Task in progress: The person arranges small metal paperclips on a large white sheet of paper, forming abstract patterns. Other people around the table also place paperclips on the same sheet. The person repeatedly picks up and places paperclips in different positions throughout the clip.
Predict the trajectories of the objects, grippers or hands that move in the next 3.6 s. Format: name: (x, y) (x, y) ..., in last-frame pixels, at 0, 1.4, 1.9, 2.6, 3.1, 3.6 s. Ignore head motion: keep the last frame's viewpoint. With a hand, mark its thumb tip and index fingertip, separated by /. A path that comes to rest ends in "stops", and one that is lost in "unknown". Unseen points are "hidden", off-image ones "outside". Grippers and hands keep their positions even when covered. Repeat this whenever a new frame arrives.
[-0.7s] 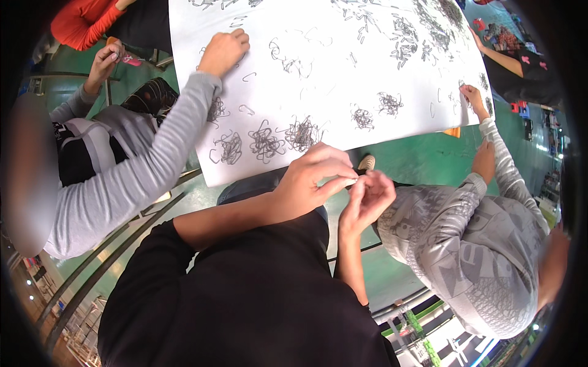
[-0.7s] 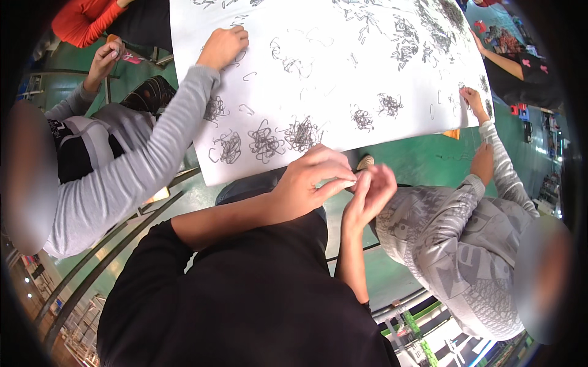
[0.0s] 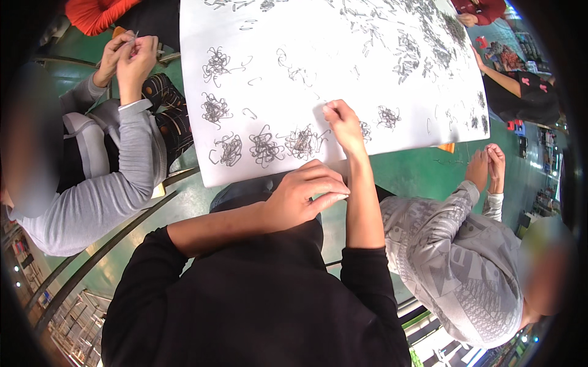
chain of linked metal clips: hidden (358, 170) (351, 173) (334, 179) (350, 184) hidden
small curved wire hook: (294, 96) (294, 96) (294, 96) (308, 92) (349, 173) hidden
small metal paperclip: hidden (350, 74) (358, 126) hidden hidden hidden
left hand: (338, 196)/(345, 191) (346, 74)/(345, 71) (350, 133)/(357, 124) (296, 108)/(302, 105) (356, 174)/(357, 171) (353, 196)/(358, 192)
right hand: (323, 109)/(326, 111) (370, 194)/(390, 202) (357, 189)/(375, 196) (345, 190)/(361, 196) (347, 188)/(363, 196) (370, 139)/(374, 138)

